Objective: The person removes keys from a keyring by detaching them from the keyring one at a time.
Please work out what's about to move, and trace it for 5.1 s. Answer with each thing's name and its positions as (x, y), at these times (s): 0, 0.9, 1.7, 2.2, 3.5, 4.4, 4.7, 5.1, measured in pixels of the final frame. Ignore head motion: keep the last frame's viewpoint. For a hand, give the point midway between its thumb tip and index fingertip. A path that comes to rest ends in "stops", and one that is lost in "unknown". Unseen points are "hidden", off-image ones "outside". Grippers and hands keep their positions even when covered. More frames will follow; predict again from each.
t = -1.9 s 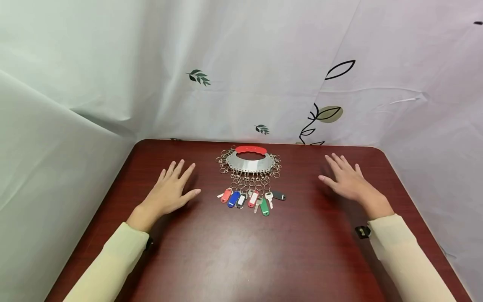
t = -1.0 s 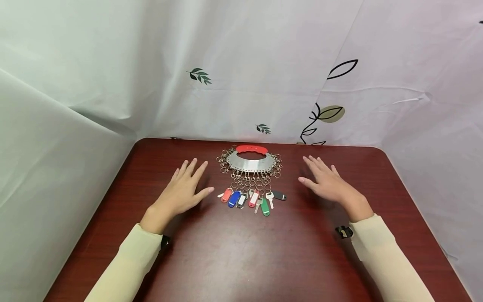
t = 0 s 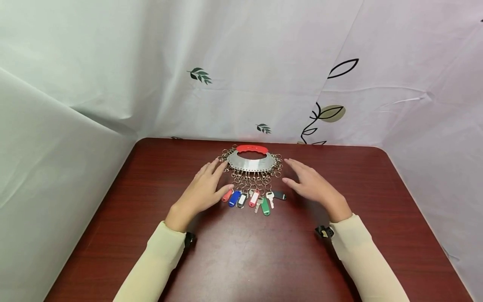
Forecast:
key with black tag: (276, 196) (276, 196) (276, 196) (276, 196) (270, 194) (269, 189) (267, 187) (266, 186)
left hand: (225, 174) (239, 174) (249, 175) (252, 181) (259, 188) (257, 178) stops
right hand: (282, 170) (269, 177) (267, 180) (268, 184) (265, 183) (260, 179) (261, 176) (260, 174)

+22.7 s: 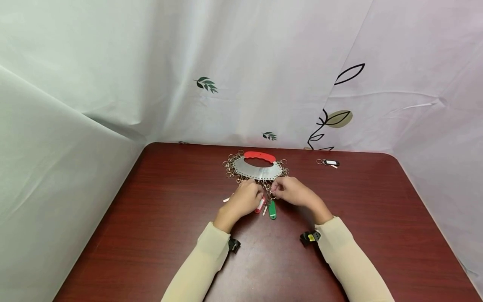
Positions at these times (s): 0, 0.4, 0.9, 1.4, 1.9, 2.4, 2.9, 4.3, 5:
key with green tag: (271, 209) (269, 205) (268, 205) (267, 204) (266, 201) stops
left hand: (260, 197) (261, 194) (262, 189) (260, 187) (258, 185) (257, 182) (256, 181) (255, 185) (255, 187)
right hand: (271, 195) (269, 191) (266, 191) (264, 192) (262, 188) (261, 183) stops

